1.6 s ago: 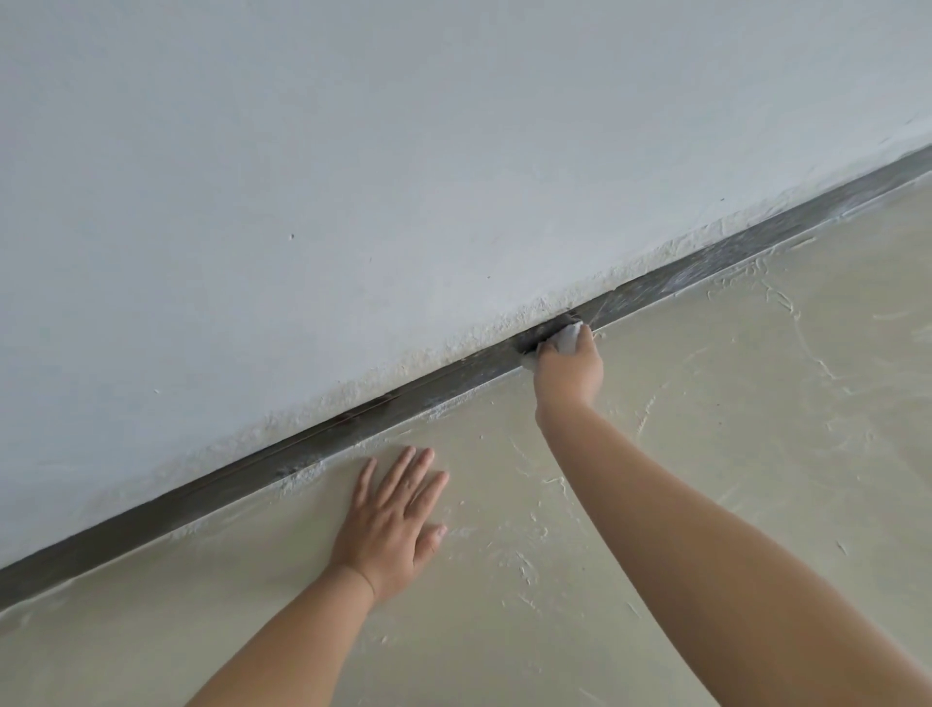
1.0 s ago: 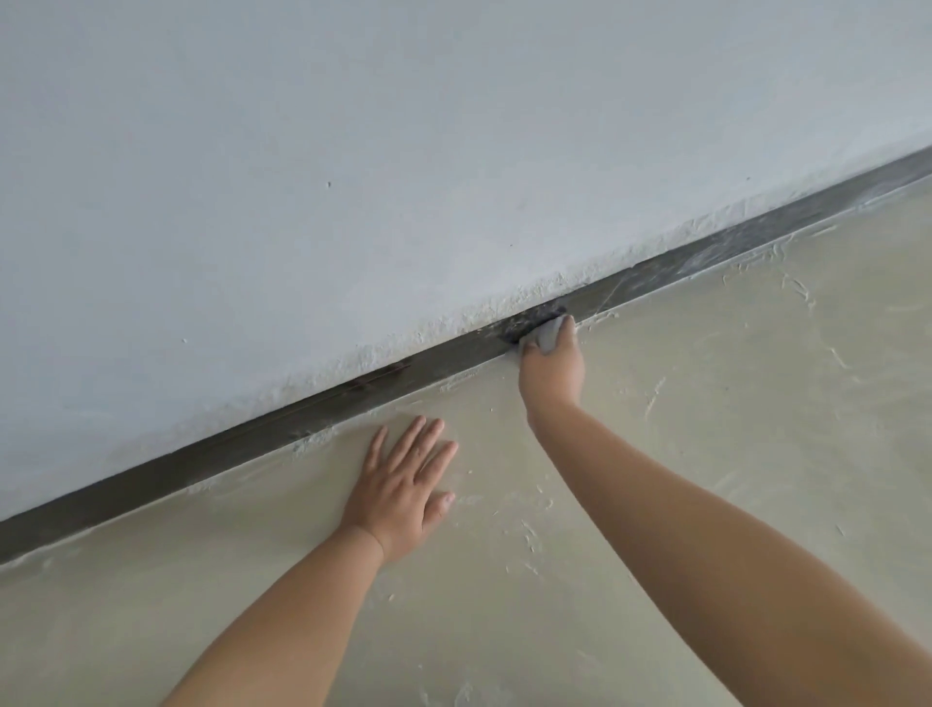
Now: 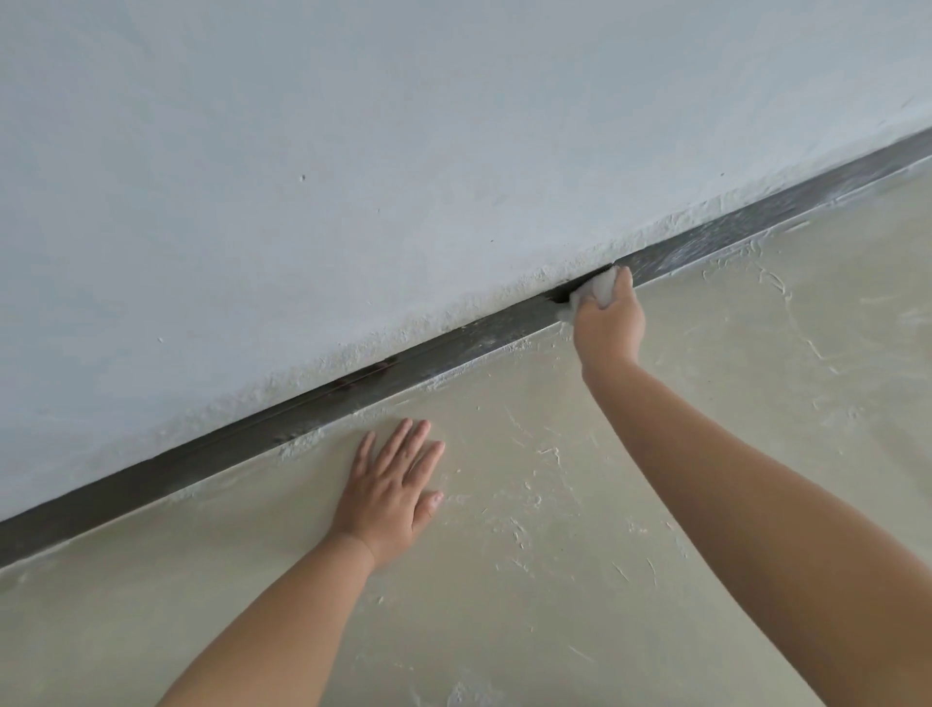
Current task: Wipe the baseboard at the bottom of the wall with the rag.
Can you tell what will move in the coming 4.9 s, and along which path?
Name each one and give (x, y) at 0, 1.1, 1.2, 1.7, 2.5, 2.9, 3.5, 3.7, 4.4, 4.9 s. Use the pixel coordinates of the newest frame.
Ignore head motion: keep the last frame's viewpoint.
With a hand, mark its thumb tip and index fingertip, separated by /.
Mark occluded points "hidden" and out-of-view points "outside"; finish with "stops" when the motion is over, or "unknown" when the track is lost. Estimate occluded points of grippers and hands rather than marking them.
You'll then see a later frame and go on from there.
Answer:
small light gray rag: (596, 290) (468, 343) (488, 340) (480, 347) (508, 336) (503, 327) (453, 356) (468, 340) (439, 370) (551, 314)
left hand: (435, 465)/(428, 439) (399, 461)/(392, 445) stops
right hand: (592, 297)/(618, 263) (452, 360)/(476, 330) (476, 359)/(491, 335) (467, 362)/(495, 331) (505, 348)/(524, 325) (490, 325)/(526, 297) (437, 365)/(453, 345) (456, 348)/(469, 325) (426, 377)/(467, 340) (540, 325)/(564, 296)

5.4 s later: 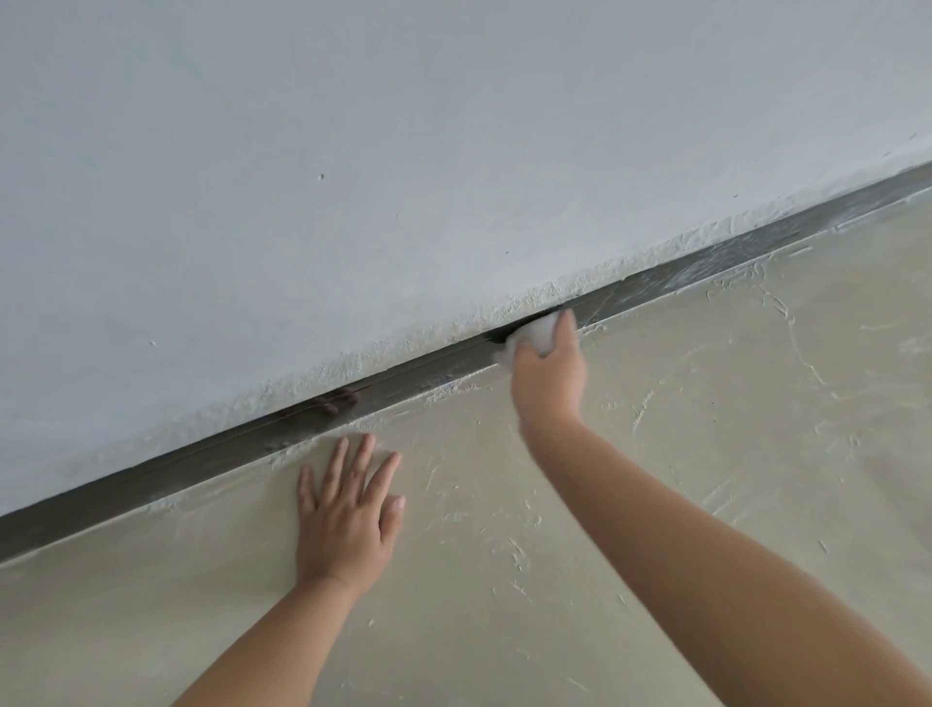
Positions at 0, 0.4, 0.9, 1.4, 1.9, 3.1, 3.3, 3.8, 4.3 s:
small light gray rag: (534, 335) (447, 380) (555, 335) (447, 368) (496, 395) (380, 402) (351, 411) (339, 450) (383, 412)
left hand: (395, 474)/(388, 457) (395, 474)/(387, 455) (393, 473)/(387, 458) (384, 475)/(377, 460) (401, 472)/(393, 452) (297, 507)/(296, 487) (282, 532)/(282, 495) (295, 514)/(295, 497) (298, 527)/(296, 504)
right hand: (526, 341)/(561, 302) (441, 392)/(466, 341) (542, 356)/(568, 319) (458, 400)/(473, 336) (516, 412)/(506, 346) (374, 420)/(412, 370) (342, 427)/(379, 372) (376, 480)/(333, 409) (389, 427)/(408, 375)

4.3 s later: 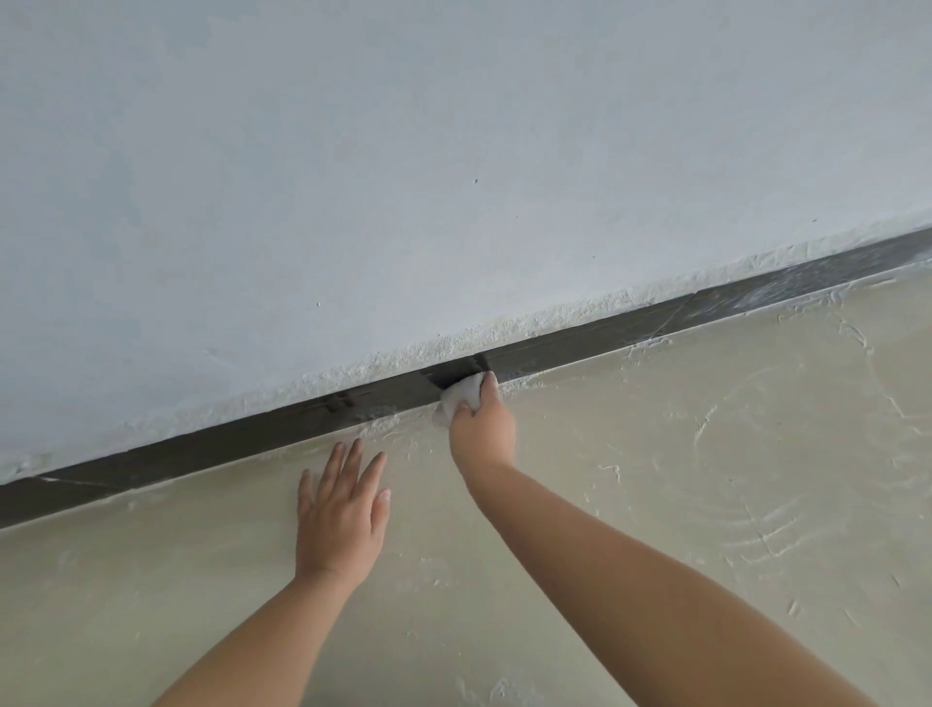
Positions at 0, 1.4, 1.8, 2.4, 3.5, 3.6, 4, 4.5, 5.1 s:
small light gray rag: (462, 395) (427, 401) (431, 391) (637, 332) (800, 320) (802, 335) (819, 315) (839, 316) (879, 316)
left hand: (380, 487)/(375, 471) (347, 508)/(342, 493) (353, 490)/(345, 474) (455, 452)/(446, 439) (632, 408)/(609, 403) (642, 408)/(616, 406) (699, 396)/(664, 392) (705, 399)/(669, 398) (693, 395)/(679, 368)
right hand: (467, 408)/(485, 365) (412, 411)/(442, 382) (406, 399)/(436, 377) (638, 338)/(639, 325) (812, 324)/(821, 297) (813, 337)/(811, 304) (836, 322)/(816, 287) (863, 327)/(841, 297) (883, 315)/(878, 287)

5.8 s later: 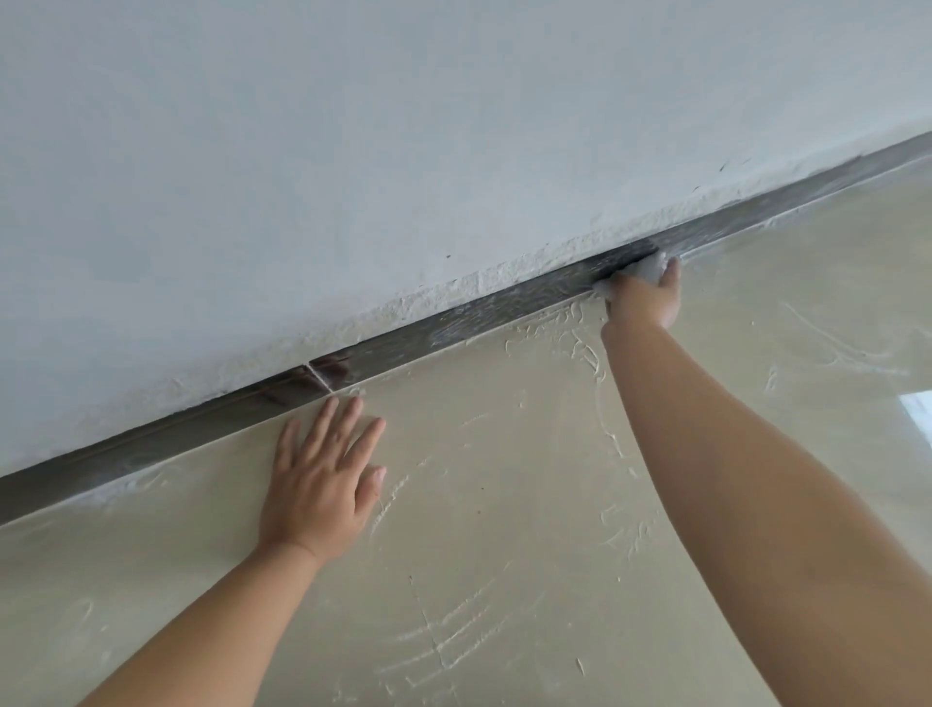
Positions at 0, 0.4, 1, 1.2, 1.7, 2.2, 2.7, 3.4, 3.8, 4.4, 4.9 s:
small light gray rag: (639, 271) (634, 266) (670, 253) (651, 256) (672, 246) (669, 246) (623, 272) (630, 271) (510, 322) (557, 285) (565, 283)
left hand: (381, 447)/(372, 420) (383, 446)/(374, 419) (380, 446)/(371, 419) (382, 446)/(375, 419) (382, 446)/(374, 417) (381, 447)/(373, 418) (379, 446)/(372, 419) (380, 445)/(374, 415) (379, 446)/(372, 414) (318, 501)/(318, 458) (301, 521)/(303, 472)
right hand: (612, 290)/(666, 262) (611, 282)/(653, 243) (653, 272)/(689, 232) (634, 277)/(681, 234) (663, 260)/(701, 225) (657, 263)/(682, 220) (617, 283)/(649, 244) (610, 286)/(635, 254) (495, 324)/(539, 286) (531, 304)/(579, 261) (561, 310)/(605, 248)

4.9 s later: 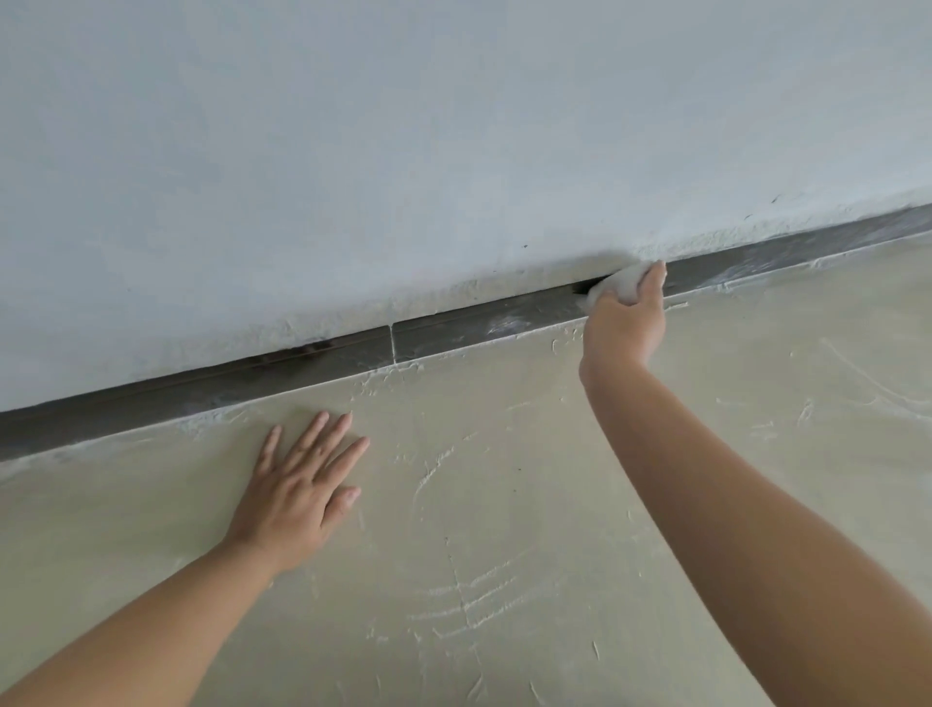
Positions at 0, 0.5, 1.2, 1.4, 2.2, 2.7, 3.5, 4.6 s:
small light gray rag: (619, 286) (470, 327) (484, 342) (441, 353) (505, 324) (419, 345) (416, 349) (385, 350)
left hand: (358, 471)/(360, 433) (324, 473)/(324, 438) (326, 480)/(326, 439) (331, 474)/(330, 436) stops
right hand: (614, 308)/(659, 259) (456, 347)/(492, 289) (474, 356)/(511, 317) (436, 366)/(470, 326) (497, 326)/(534, 294) (408, 349)/(456, 322) (408, 364)/(450, 327) (382, 363)/(390, 330)

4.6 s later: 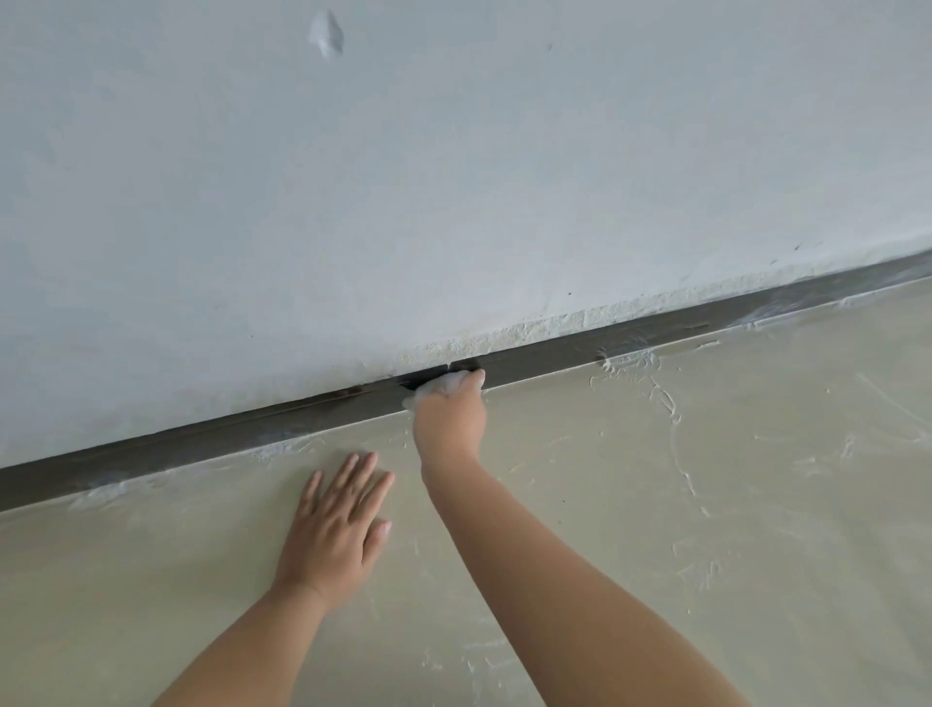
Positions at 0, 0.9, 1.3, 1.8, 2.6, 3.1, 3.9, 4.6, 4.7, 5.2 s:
small light gray rag: (440, 386) (704, 392) (765, 327) (872, 337) (885, 308) (901, 329) (884, 301) (899, 274) (863, 289) (908, 266)
left hand: (384, 498)/(382, 468) (478, 479)/(484, 452) (594, 411)/(584, 424) (703, 398)/(675, 397) (780, 367)/(722, 387) (745, 403)/(715, 396) (742, 380)/(717, 368) stops
right hand: (438, 398)/(443, 368) (700, 401)/(699, 365) (778, 341)/(772, 310) (906, 359)/(868, 299) (877, 306)/(876, 287) (893, 320)/(894, 302) (872, 306)/(897, 285) (889, 280)/(911, 261) (859, 293)/(876, 274) (888, 276)/(915, 255)

